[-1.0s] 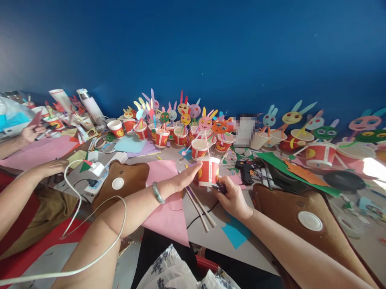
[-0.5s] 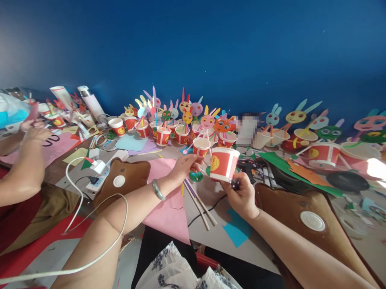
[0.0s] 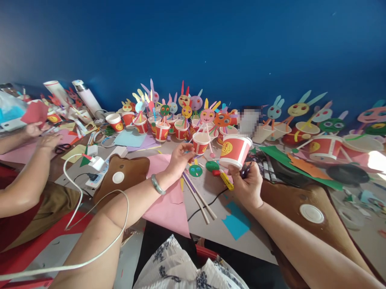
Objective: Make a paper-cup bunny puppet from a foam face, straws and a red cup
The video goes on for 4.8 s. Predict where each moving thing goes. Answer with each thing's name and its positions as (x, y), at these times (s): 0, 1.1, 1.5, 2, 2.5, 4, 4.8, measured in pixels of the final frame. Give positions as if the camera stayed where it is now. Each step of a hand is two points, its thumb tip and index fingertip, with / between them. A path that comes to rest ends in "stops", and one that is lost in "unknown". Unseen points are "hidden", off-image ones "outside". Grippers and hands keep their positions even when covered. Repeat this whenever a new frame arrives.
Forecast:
red paper cup with white stripes: hidden (228, 157) (228, 157) (228, 157) (227, 157) (224, 158) (220, 162)
small dark-handled scissors: hidden (238, 177) (238, 177) (237, 178) (237, 178) (234, 178) (230, 181)
left hand: (198, 149)/(194, 148) (189, 146)/(192, 153) (199, 149)/(199, 155) (201, 149)/(197, 157) (206, 159)/(198, 160) (204, 151)/(196, 164) (205, 155)/(201, 156)

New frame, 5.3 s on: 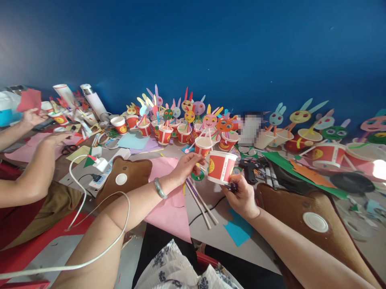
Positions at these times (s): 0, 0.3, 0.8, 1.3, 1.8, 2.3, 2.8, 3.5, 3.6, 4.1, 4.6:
red paper cup with white stripes: (221, 168) (216, 171) (211, 173) (210, 174) (209, 174) (202, 158) (201, 158) (186, 144) (185, 143) (195, 151) (197, 152)
small dark-handled scissors: (231, 187) (226, 189) (223, 190) (221, 191) (222, 191) (227, 189) (222, 191) (223, 195) stops
left hand: (205, 154)/(203, 160) (209, 160)/(212, 168) (217, 177)/(218, 171) (216, 174)/(217, 170) (213, 170)/(217, 167) (197, 148)/(207, 151) (196, 147)/(204, 151) (179, 137)/(186, 141) (176, 136)/(184, 141) (189, 142)/(193, 144) (192, 143)/(196, 146)
right hand: (223, 184)/(228, 184) (221, 186)/(224, 186) (220, 189)/(222, 189) (220, 190)/(218, 186) (220, 189)/(218, 185) (219, 185)/(218, 187) (219, 190)/(216, 190) (218, 188)/(215, 191) (218, 188)/(214, 189) (218, 188)/(210, 184) (218, 186)/(216, 186)

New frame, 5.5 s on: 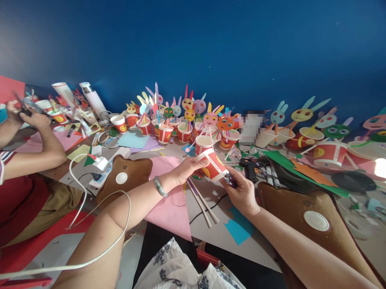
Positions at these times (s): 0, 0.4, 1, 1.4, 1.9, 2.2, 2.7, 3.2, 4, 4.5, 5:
red paper cup with white stripes: (212, 165) (213, 171) (212, 168) (211, 168) (211, 168) (210, 169) (205, 157) stops
small dark-handled scissors: (230, 181) (231, 184) (228, 185) (227, 185) (227, 187) (227, 187) (226, 184) (216, 180) (218, 177) stops
left hand: (211, 160)/(210, 166) (213, 165)/(214, 168) (213, 161)/(216, 159) (215, 169)/(217, 163) (215, 170)/(218, 162) (215, 172)/(217, 164) (206, 154)/(205, 158) (203, 153)/(204, 156) (206, 155)/(208, 159) stops
right hand: (221, 177)/(221, 167) (218, 182)/(221, 167) (220, 182)/(220, 165) (222, 183)/(218, 166) (222, 184)/(219, 166) (223, 185)/(217, 167) (218, 182)/(222, 166) (214, 183)/(214, 187) (218, 176)/(222, 191) stops

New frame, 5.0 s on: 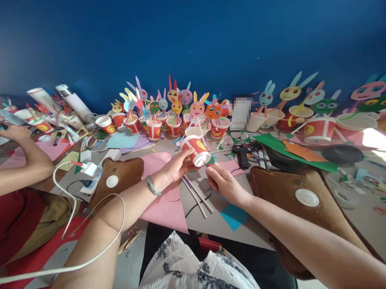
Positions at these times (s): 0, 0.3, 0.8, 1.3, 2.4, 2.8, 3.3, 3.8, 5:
left hand: (195, 147)/(198, 150) (195, 147)/(199, 150) (194, 148)/(198, 150) (197, 148)/(201, 150) (202, 152)/(203, 150) (202, 154)/(205, 150) (201, 153)/(204, 151) (200, 161)/(204, 151) (204, 161)/(205, 148)

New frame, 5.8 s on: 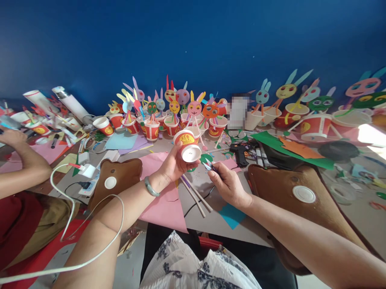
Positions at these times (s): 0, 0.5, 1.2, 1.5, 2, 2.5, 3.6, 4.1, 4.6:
red paper cup with white stripes: (188, 147) (195, 154) (196, 157) (194, 154) (196, 154) (197, 155) stops
left hand: (185, 142)/(195, 148) (202, 163)/(202, 147) (199, 165)/(200, 149) (199, 161)/(200, 147) (200, 165)/(197, 149) (202, 167)/(198, 149) stops
right hand: (209, 170)/(212, 173) (214, 167)/(212, 170) (208, 170)/(208, 174) (207, 170)/(208, 176) (207, 169)/(212, 181) (207, 167)/(212, 180) (208, 166)/(213, 178) stops

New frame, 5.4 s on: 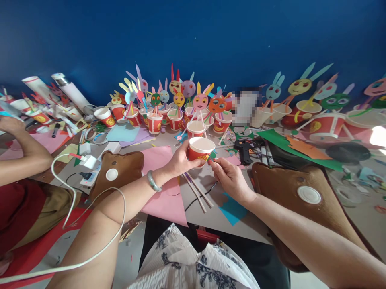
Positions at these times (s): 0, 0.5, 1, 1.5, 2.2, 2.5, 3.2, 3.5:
left hand: (207, 161)/(199, 141) (204, 159)/(198, 152) (202, 157)/(198, 156) (201, 157)/(199, 157) (203, 158)/(199, 159) stops

